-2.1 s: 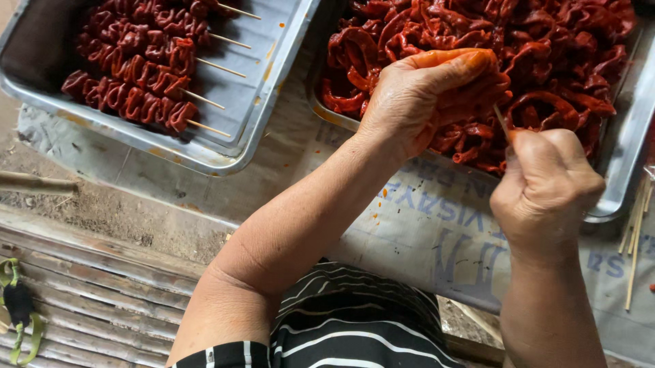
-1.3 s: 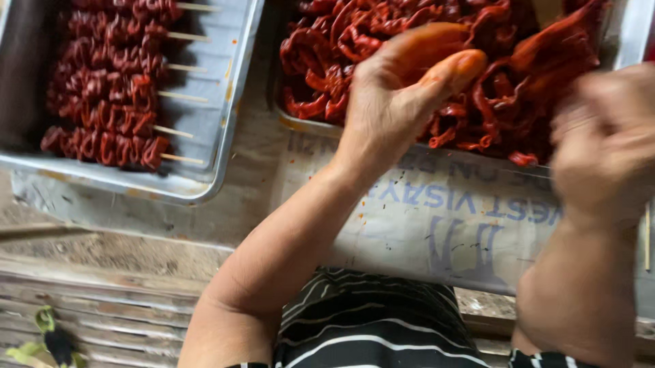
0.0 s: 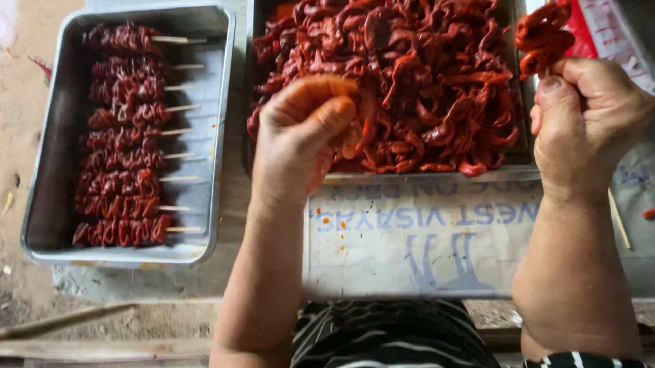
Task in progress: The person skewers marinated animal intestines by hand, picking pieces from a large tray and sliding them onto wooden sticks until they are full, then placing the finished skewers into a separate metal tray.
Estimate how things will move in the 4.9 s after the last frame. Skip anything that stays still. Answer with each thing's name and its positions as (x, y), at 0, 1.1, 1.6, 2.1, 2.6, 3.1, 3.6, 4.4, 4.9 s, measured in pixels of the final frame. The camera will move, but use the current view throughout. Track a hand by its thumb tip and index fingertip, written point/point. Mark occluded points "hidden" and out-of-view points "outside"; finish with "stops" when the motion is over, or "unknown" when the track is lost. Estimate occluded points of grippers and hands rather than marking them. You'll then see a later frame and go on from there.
wooden skewer with folded red intestine: (542, 39) (422, 77) (403, 105) (400, 112) (399, 110) (396, 112) (397, 104) (397, 114) (406, 111)
long red marinated intestine strip: (360, 123) (328, 130) (329, 143) (329, 129) (326, 128) (330, 127) (342, 104) (322, 122) (334, 97)
left hand: (342, 98)/(348, 83) (325, 87)/(326, 59) (328, 81)/(319, 56) (315, 73)/(321, 55) (317, 74)/(327, 60) (331, 76)/(339, 62) (331, 62)/(345, 93) (330, 77)/(327, 59) (331, 83)/(327, 58)
right hand: (554, 77)/(542, 85) (461, 117)/(458, 115) (442, 135)/(441, 136) (440, 136)/(440, 141) (440, 133)/(441, 140) (432, 135)/(435, 139) (425, 136)/(431, 135) (438, 135)/(438, 137) (447, 138)/(447, 142)

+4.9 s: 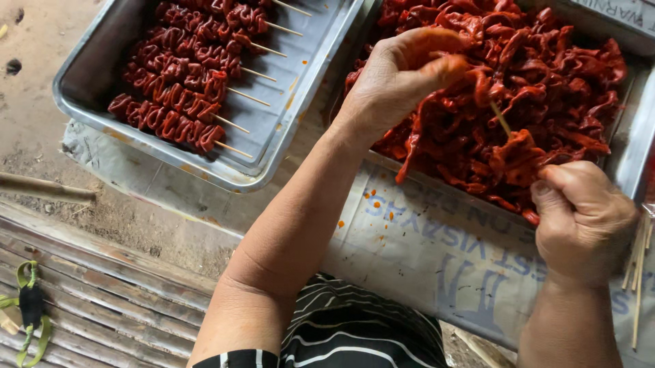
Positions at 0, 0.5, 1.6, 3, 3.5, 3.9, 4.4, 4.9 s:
wooden skewer with folded red intestine: (510, 135) (505, 136) (504, 127) (512, 121) (524, 114) (500, 124) (505, 120) (507, 122)
long red marinated intestine strip: (455, 90) (446, 96) (470, 90) (482, 78) (502, 67) (475, 81) (482, 76) (483, 77)
left hand: (463, 74)/(470, 48) (458, 62)/(460, 46) (482, 64)/(480, 50) (473, 57)/(483, 46) (476, 59)/(463, 74) (444, 43)/(456, 33) (457, 54)/(460, 38) (468, 63)/(476, 50)
right hand: (539, 177)/(539, 181) (537, 173)/(541, 178) (533, 170)/(540, 170) (539, 159)/(545, 162) (541, 157)/(547, 159) (527, 159)/(533, 159) (531, 158)/(537, 160) (544, 164)/(542, 160)

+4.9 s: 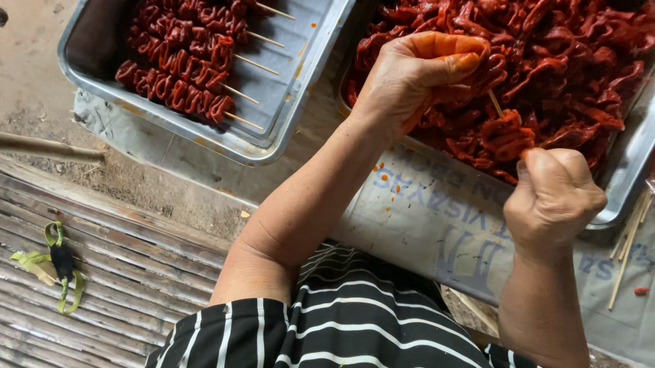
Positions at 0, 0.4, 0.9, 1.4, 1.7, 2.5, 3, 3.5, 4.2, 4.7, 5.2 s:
wooden skewer with folded red intestine: (501, 117) (512, 120) (516, 117) (502, 121) (500, 124) (497, 125) (509, 118) (498, 126) stops
long red marinated intestine strip: (483, 74) (498, 77) (494, 71) (481, 79) (476, 83) (475, 94) (489, 83) (480, 89) (477, 88) (480, 79) (481, 94)
left hand: (470, 60)/(479, 45) (474, 75)/(489, 49) (466, 63)/(475, 42) (463, 55)/(465, 39) (462, 58)/(465, 42) (477, 73)/(482, 57) (466, 59)/(479, 77) (457, 46)/(470, 41) (451, 45)/(465, 36) (470, 58)/(476, 47) (469, 68)/(481, 64)
right hand: (531, 158)/(529, 156) (531, 164)/(535, 164) (537, 161)/(540, 160) (532, 165)/(531, 160) (528, 162)/(529, 163) (525, 167)/(525, 165) (532, 160)/(536, 162) (523, 164)/(529, 163) (519, 165)/(526, 165) (525, 160)/(531, 161) (537, 166)/(531, 160)

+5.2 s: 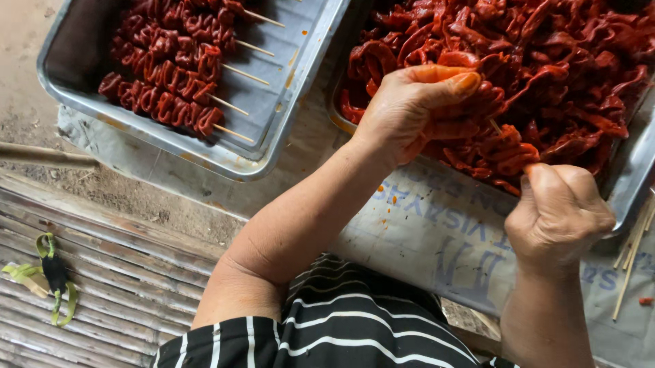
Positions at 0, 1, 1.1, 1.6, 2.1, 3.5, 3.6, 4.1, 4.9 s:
long red marinated intestine strip: (479, 100) (488, 89) (483, 94) (482, 91) (476, 89) (470, 102) (471, 98) (478, 93) (480, 83)
left hand: (466, 73)/(479, 68) (463, 65)/(467, 56) (470, 74)/(474, 65) (477, 84)/(477, 54) (449, 57)/(460, 38) (459, 69)/(461, 52) (460, 72)/(464, 53) (458, 66)/(473, 57) (447, 66)/(459, 74)
right hand: (539, 173)/(532, 167) (533, 170)/(532, 170) (531, 169)/(529, 171) (530, 174)/(526, 173) (527, 169)/(526, 173) (524, 176)/(519, 175) (522, 174)/(518, 175) (520, 170)/(519, 171) (522, 165)/(524, 170)

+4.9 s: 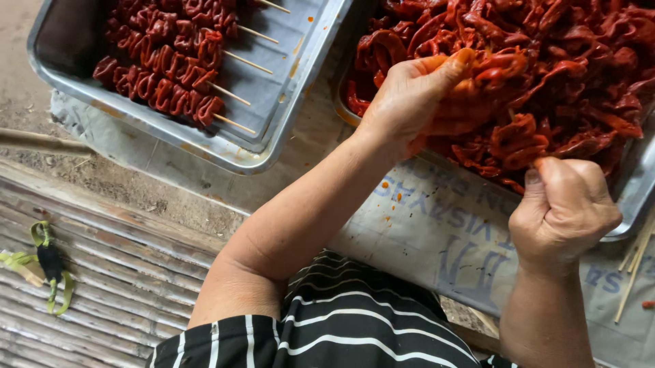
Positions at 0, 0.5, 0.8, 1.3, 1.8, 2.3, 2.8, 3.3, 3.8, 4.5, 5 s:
wooden skewer with folded red intestine: (513, 118) (507, 122) (505, 121) (505, 119) (506, 121) (506, 118) (506, 111) (500, 116) (527, 108) (533, 102) (512, 113)
long red marinated intestine strip: (496, 76) (489, 79) (490, 75) (490, 77) (492, 79) (495, 77) (500, 69) (498, 76) (527, 85) (535, 84) (504, 77)
left hand: (462, 57)/(474, 66) (461, 47)/(464, 23) (463, 44)/(474, 33) (465, 47)/(475, 38) (462, 46)/(472, 33) (466, 48)/(476, 38) (469, 43)/(484, 32) (479, 50)/(494, 38) (501, 69)/(516, 48) (508, 83)/(513, 66) (477, 62)/(488, 48)
right hand: (537, 164)/(538, 169) (533, 164)/(537, 166) (534, 165)/(536, 164) (532, 162)/(535, 166) (532, 162)/(534, 168) (531, 161)/(533, 168) (528, 162)/(532, 161) (521, 169)/(527, 166) (535, 159)/(541, 161) (538, 165)/(544, 164) (535, 166)/(538, 165)

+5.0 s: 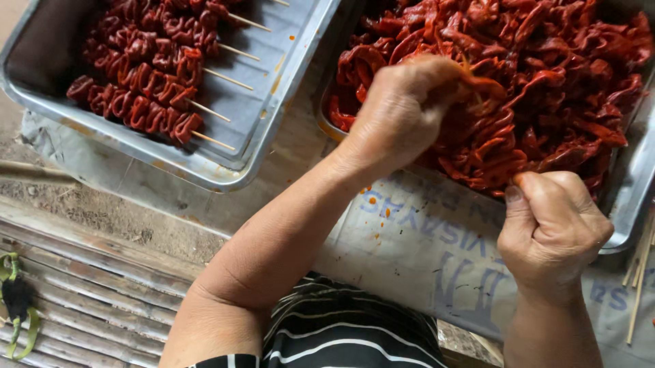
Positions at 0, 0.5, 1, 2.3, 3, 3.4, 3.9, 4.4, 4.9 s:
wooden skewer with folded red intestine: (493, 133) (516, 118) (493, 131) (483, 140) (492, 130) (480, 133) (482, 132) (493, 131) (482, 136)
long red marinated intestine strip: (483, 100) (481, 108) (467, 92) (469, 104) (472, 105) (453, 99) (457, 92) (481, 105) (469, 99)
left hand: (456, 87)/(466, 74) (435, 84)/(433, 94) (448, 88)/(458, 71) (453, 77)/(464, 73) (456, 95)/(463, 74) (442, 58)/(447, 43) (448, 68)/(451, 50) (462, 78)/(459, 54) (433, 74)/(450, 64)
right hand: (519, 183)/(522, 182) (529, 182)/(531, 179) (515, 185)/(517, 184) (504, 183)/(510, 185) (519, 188)/(521, 188) (512, 186)/(517, 187) (518, 186)/(516, 185) (513, 186)/(516, 184) (508, 180)/(511, 182)

